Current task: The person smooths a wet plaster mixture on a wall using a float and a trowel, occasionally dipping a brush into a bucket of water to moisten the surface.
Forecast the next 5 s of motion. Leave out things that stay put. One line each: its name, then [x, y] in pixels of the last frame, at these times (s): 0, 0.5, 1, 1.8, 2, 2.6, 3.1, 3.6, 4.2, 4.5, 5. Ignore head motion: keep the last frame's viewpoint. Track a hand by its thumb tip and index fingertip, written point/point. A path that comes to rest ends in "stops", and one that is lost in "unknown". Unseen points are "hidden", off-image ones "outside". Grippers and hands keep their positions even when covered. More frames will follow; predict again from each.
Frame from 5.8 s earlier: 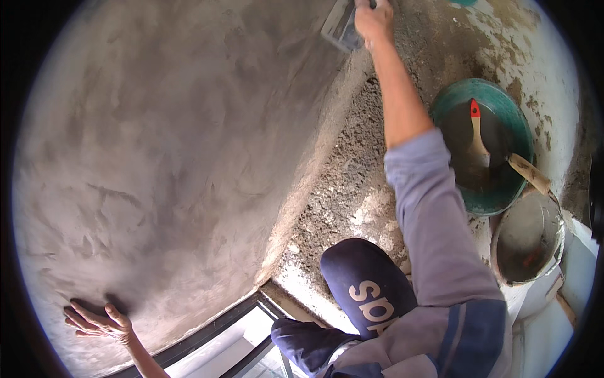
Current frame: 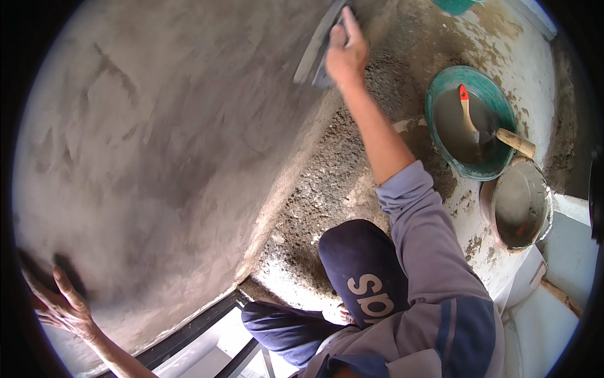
dark rectangular plastering float: [321, 45] [405, 60] [492, 136] [283, 88] [269, 131] [298, 112] [263, 112] [301, 75] [250, 139] [296, 106] [263, 139]
right hand: [327, 34]/[337, 12] [397, 39]/[401, 23] [470, 115]/[472, 104] [288, 89]/[297, 65] [271, 116]/[277, 89] [299, 101]/[308, 80] [265, 109]/[273, 83] [302, 68]/[311, 49] [254, 129]/[258, 102] [299, 92]/[310, 71] [264, 127]/[272, 101]

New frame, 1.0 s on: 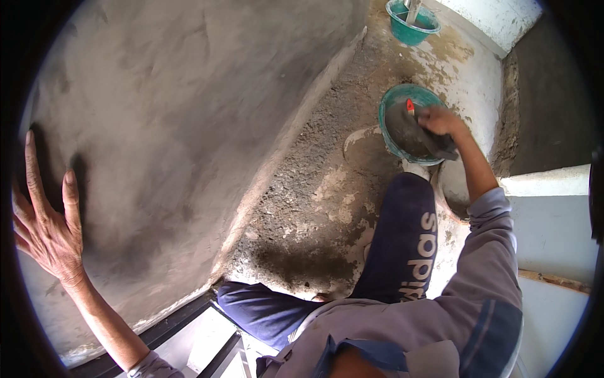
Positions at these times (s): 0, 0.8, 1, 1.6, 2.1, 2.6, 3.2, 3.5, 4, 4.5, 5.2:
dark rectangular plastering float: [432, 134] [275, 95] [264, 124] [283, 115] [261, 110] [287, 88] [249, 128] [283, 110] [257, 131] [281, 100] [296, 74]
right hand: [413, 120]/[416, 112] [278, 96]/[287, 80] [265, 113]/[273, 94] [284, 106]/[292, 92] [261, 108]/[271, 89] [289, 82]/[297, 69] [253, 121]/[258, 101] [286, 99]/[295, 85] [258, 122]/[266, 103] [284, 96]/[292, 82] [300, 67]/[307, 55]

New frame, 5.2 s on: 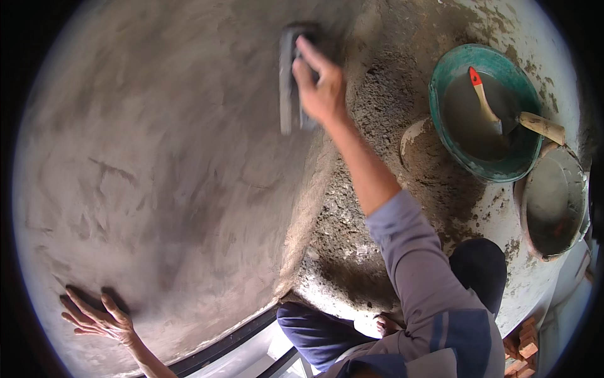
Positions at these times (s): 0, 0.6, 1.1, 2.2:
dark rectangular plastering float: [298, 77] [340, 51] [305, 74] [465, 59]
right hand: [299, 68]/[304, 46] [343, 33]/[347, 25] [309, 48]/[313, 29] [437, 44]/[429, 22]

